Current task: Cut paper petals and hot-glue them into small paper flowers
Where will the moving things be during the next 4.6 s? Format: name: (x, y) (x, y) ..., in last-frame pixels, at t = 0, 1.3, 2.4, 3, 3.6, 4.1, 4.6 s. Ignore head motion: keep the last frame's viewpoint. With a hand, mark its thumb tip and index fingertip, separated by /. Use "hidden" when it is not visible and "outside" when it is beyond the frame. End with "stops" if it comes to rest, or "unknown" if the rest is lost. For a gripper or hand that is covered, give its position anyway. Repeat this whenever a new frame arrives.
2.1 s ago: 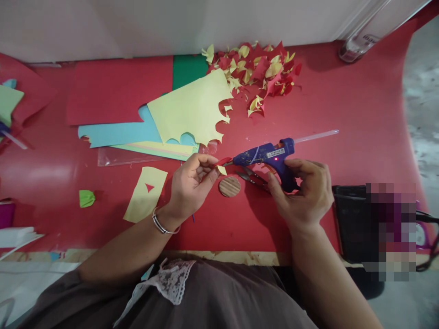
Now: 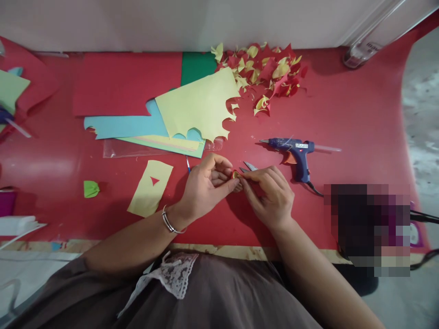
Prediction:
left hand: (240, 182)/(228, 171) (245, 179)/(239, 170) (246, 182)/(243, 179) (249, 186)/(242, 176) (248, 185)/(243, 175) (250, 186)/(243, 176) (246, 184)/(239, 170)

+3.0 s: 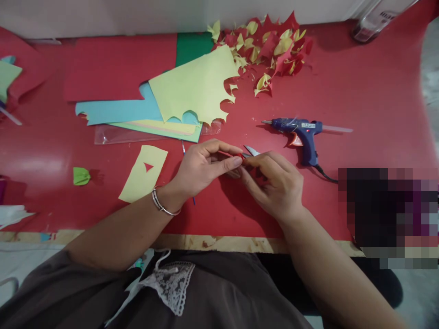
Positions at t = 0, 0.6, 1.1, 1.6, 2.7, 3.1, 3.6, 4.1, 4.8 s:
left hand: (249, 163)/(241, 156) (247, 161)/(243, 155) (249, 163)/(242, 156) (245, 163)/(238, 151) (244, 161)/(235, 143) (244, 162)/(235, 141) (244, 169)/(238, 141) (247, 171)/(242, 141) (241, 170)/(238, 130)

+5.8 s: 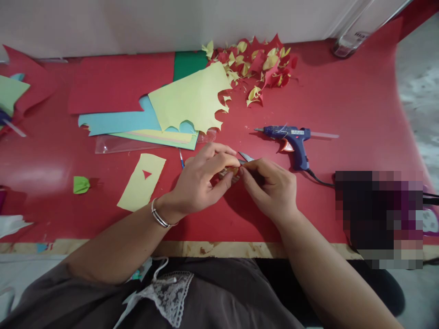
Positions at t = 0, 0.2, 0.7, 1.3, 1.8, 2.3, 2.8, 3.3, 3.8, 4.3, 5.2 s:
blue hot glue gun: (292, 135) (292, 135) (292, 135) (292, 135) (292, 135) (278, 136) (267, 141) (265, 142) (264, 141) (265, 141) (283, 132)
small red and yellow paper petal piece: (235, 169) (235, 169) (234, 169) (236, 174) (231, 165) (223, 161) (224, 166) (224, 167) (225, 167) (225, 167) (233, 161)
left hand: (231, 175)/(239, 168) (229, 170)/(235, 168) (227, 170)/(231, 175) (227, 178)/(229, 183) (221, 167)/(224, 171) (216, 163)/(218, 166) (215, 164)/(218, 166) (215, 165)/(218, 167) (215, 166)/(218, 168) (214, 166)/(218, 167) (224, 167)/(223, 169)
right hand: (242, 169)/(241, 176) (243, 169)/(242, 176) (243, 169)/(242, 176) (249, 165)/(249, 171) (280, 150)/(303, 145) (274, 158)/(293, 145) (268, 161)/(282, 149) (269, 162)/(279, 150) (269, 162)/(279, 150) (270, 161)/(280, 150) (282, 153)/(297, 143)

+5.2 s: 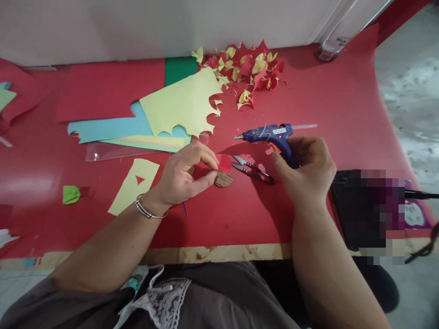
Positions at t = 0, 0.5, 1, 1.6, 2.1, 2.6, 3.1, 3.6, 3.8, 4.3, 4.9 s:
blue hot glue gun: (274, 134) (287, 134) (284, 138) stops
small red and yellow paper petal piece: (224, 164) (222, 163) (231, 170) (228, 169) (232, 169) (229, 172) (213, 155) (205, 155) stops
left hand: (216, 170)/(215, 172) (215, 171)/(214, 155) (226, 176)/(229, 163) (224, 172)/(223, 151) (228, 179)/(234, 156) (228, 177)/(233, 158) (208, 156)/(207, 148) (212, 161)/(211, 163) (231, 183)/(235, 181) (224, 204)/(224, 207) (218, 215)/(214, 218)
right hand: (274, 154)/(287, 145) (285, 148)/(301, 144) (230, 176)/(242, 175) (234, 173)/(236, 180) (234, 172)/(236, 181) (233, 175)/(233, 183) (252, 161)/(251, 169) (246, 168)/(251, 173) (235, 177)/(243, 179) (223, 200)/(237, 187) (219, 209)/(233, 194)

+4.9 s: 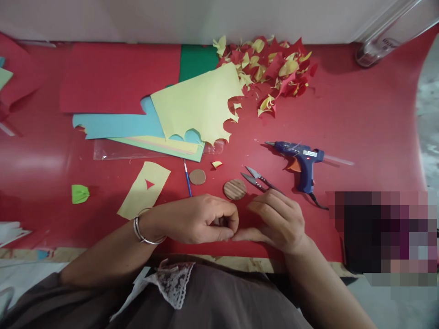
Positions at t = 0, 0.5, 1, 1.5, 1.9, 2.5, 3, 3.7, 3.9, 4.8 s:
left hand: (232, 236)/(228, 239) (237, 220)/(229, 229) (234, 234)/(235, 234) (220, 246)/(227, 252) (233, 243)/(232, 244) (240, 245)/(235, 242) (245, 250)/(239, 244) (244, 245)/(234, 239) (240, 227)/(245, 235) (152, 179)/(140, 180)
right hand: (232, 228)/(247, 214) (241, 218)/(257, 214) (234, 224)/(252, 218) (229, 237)/(246, 219) (237, 233)/(254, 219) (235, 226)/(252, 222) (236, 233)/(254, 222) (244, 221)/(254, 220) (264, 193)/(261, 200) (261, 187)/(265, 190)

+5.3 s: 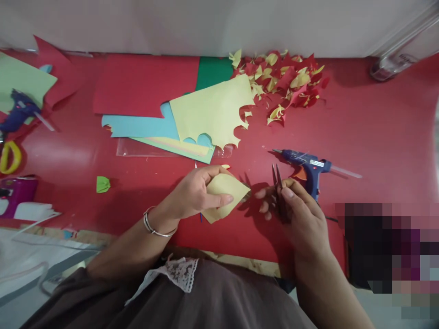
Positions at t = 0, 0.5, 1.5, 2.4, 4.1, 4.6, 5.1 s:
thread snips: (281, 195) (256, 196) (253, 199) (251, 198) stops
small yellow paper sheet with triangular hole: (224, 196) (219, 199) (221, 203) (220, 205) hidden (221, 211) (222, 215)
left hand: (236, 202)/(228, 188) (243, 194)/(236, 195) (247, 196)/(241, 201) (246, 194)/(231, 204) unknown
right hand: (281, 188)/(280, 196) (254, 204)/(253, 195) (251, 205)/(248, 205) (251, 205)/(247, 205) (249, 204)/(247, 207) stops

